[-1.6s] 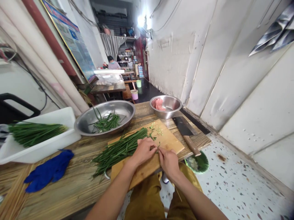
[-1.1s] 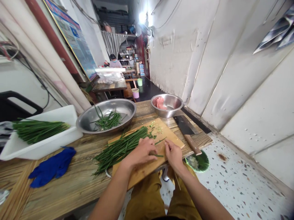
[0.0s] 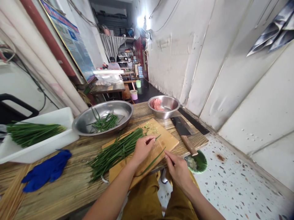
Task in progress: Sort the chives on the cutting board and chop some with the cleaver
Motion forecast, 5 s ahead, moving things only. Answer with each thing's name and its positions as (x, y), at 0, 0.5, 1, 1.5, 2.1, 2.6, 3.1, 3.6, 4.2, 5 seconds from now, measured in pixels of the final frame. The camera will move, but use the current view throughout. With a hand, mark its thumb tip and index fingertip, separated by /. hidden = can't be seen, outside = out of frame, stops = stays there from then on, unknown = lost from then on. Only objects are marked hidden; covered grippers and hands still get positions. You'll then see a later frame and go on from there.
thin bamboo skewer: (167, 156) (166, 156) (170, 161) (167, 157) (165, 157) (164, 163) (166, 164) stops
small bunch of green chives: (152, 163) (151, 163) (152, 157) (147, 156) (146, 152) stops
left hand: (154, 140)/(157, 138) (154, 140)/(156, 139) (157, 144)/(161, 145) (143, 143)/(143, 142) (150, 135)/(150, 136) (152, 133)/(153, 137) (154, 133)/(157, 135) (153, 134)/(155, 132) (153, 134)/(154, 134) (153, 134)/(155, 134)
right hand: (167, 156)/(162, 152) (167, 156)/(161, 153) (167, 151)/(163, 149) (161, 147)/(158, 147) (159, 144)/(155, 144) (160, 148)/(156, 147) (162, 146)/(158, 145) (162, 145)/(158, 145) (161, 146)/(156, 146) (161, 145)/(157, 149)

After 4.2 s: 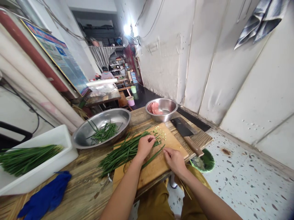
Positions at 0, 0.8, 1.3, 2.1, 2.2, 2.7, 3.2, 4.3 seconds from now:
left hand: (155, 139)/(156, 139) (155, 140)/(157, 140) (158, 146)/(160, 144) (157, 147)/(156, 146) (157, 146)/(157, 146) (155, 140)/(157, 140) (154, 139)/(156, 141) (156, 141)/(157, 142)
right hand: (165, 151)/(160, 152) (165, 151)/(162, 155) (167, 148)/(163, 148) (167, 151)/(163, 151) (167, 150)/(163, 151) (166, 152)/(163, 157) stops

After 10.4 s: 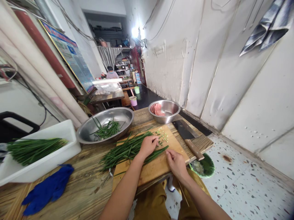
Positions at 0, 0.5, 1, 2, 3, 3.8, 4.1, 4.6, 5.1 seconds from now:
left hand: (157, 139)/(160, 144) (158, 140)/(161, 144) (156, 141)/(156, 142) (156, 138)/(159, 138) (158, 140)/(161, 141) (156, 140)/(157, 140) (154, 137)/(155, 136) stops

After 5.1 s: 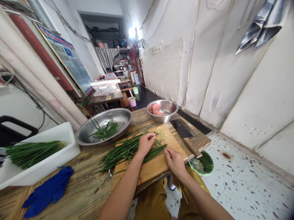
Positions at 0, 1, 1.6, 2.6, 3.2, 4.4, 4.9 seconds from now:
left hand: (155, 137)/(156, 135) (157, 138)/(159, 139) (157, 138)/(158, 141) (157, 139)/(159, 138) (157, 139)/(159, 141) (157, 146)/(156, 145) (156, 143)/(156, 143)

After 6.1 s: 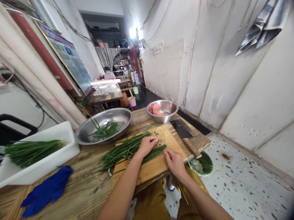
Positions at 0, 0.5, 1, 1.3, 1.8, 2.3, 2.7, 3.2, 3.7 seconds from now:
left hand: (158, 140)/(160, 139) (157, 136)/(156, 137) (155, 135)/(156, 136) (155, 135)/(153, 133) (156, 136)/(155, 134) (156, 136)/(156, 137) (157, 138)/(158, 139) stops

